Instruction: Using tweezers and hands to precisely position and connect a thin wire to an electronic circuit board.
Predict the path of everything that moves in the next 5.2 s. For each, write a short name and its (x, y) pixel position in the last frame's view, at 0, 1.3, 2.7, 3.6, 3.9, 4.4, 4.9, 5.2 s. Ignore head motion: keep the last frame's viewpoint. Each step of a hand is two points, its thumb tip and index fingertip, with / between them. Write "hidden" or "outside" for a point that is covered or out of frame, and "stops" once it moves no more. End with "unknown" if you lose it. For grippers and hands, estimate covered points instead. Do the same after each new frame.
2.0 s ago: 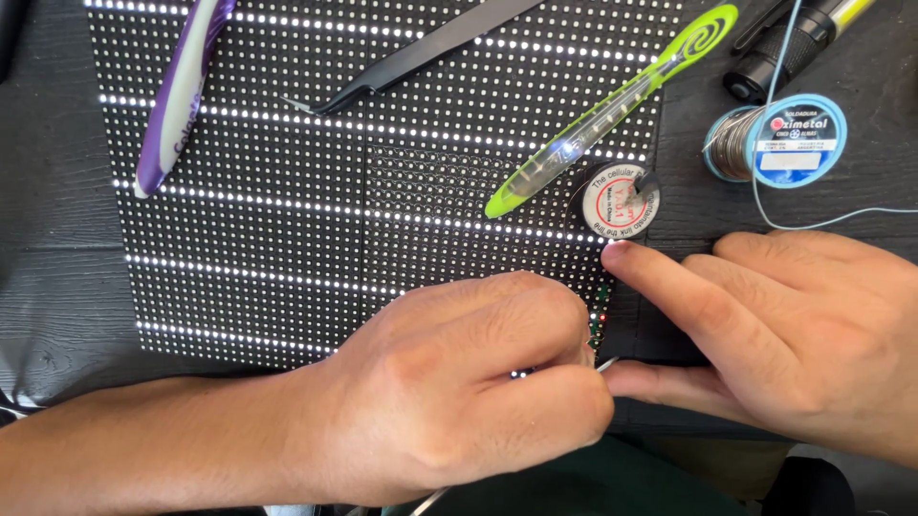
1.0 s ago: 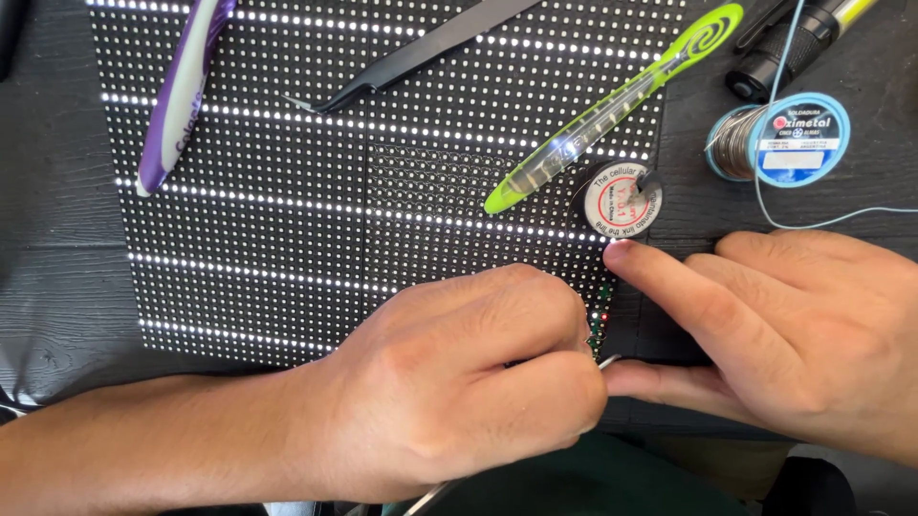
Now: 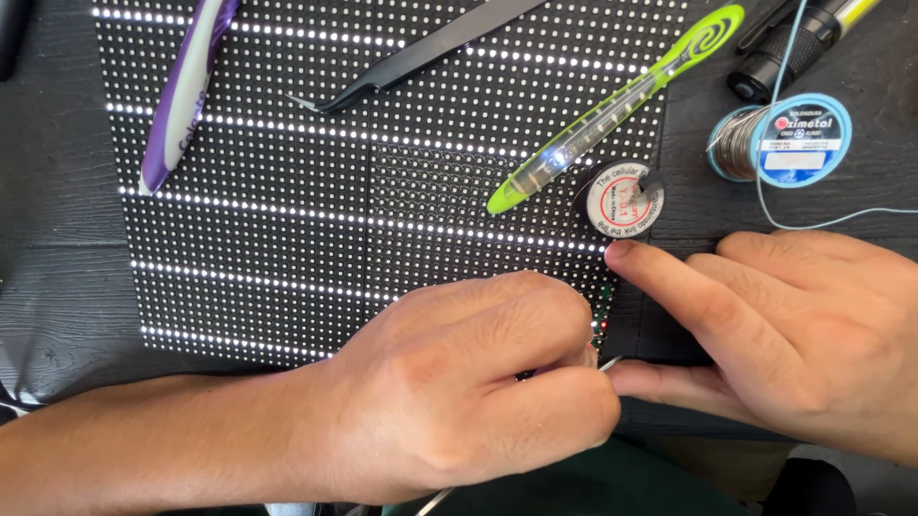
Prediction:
silver perforated curved tweezers: (608, 365) (609, 366) (612, 367) (613, 372) (616, 373) (490, 446) (357, 285) hidden
left hand: (587, 374)/(530, 389) (577, 375)/(536, 394) (585, 376)/(535, 392) (585, 383)/(533, 396) (587, 379)/(535, 399) (598, 387)/(560, 414) (464, 272)/(434, 285) (417, 236)/(386, 242)
right hand: (600, 364)/(624, 243) (596, 372)/(627, 245) (605, 366)/(626, 246) (602, 368)/(629, 249) (604, 370)/(629, 247) (592, 391)/(631, 250) (604, 403)/(679, 302) (852, 476)/(820, 381)

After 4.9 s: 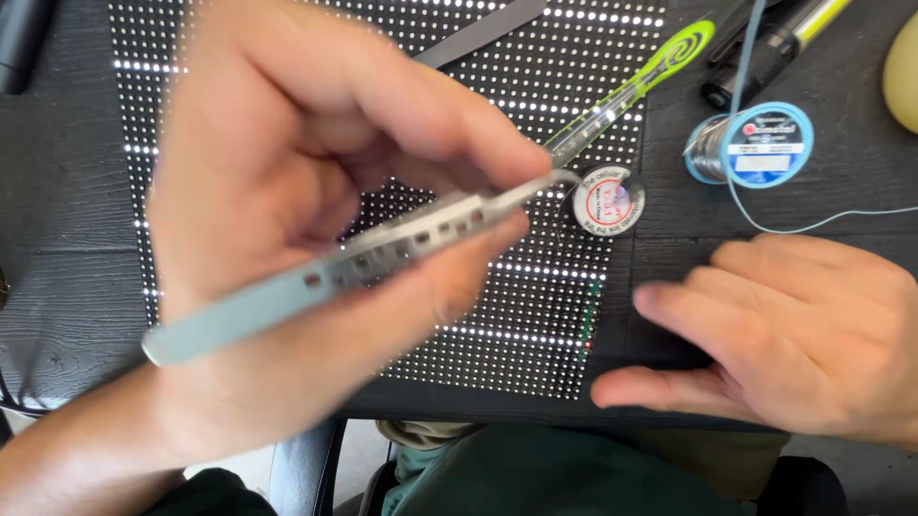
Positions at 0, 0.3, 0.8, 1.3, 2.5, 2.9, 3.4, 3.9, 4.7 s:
silver perforated curved tweezers: (366, 258) (287, 186) (411, 91) hidden hidden hidden hidden hidden hidden
light blue wire with two needle probes: (765, 231) (765, 231) (842, 263) (880, 286) outside (754, 373) (711, 368) (657, 367) (625, 395)
left hand: (458, 254)/(431, 264) (416, 218)/(390, 224) (414, 111)/(379, 47) unknown
right hand: (590, 386)/(655, 288) (809, 437)/(778, 353) unknown

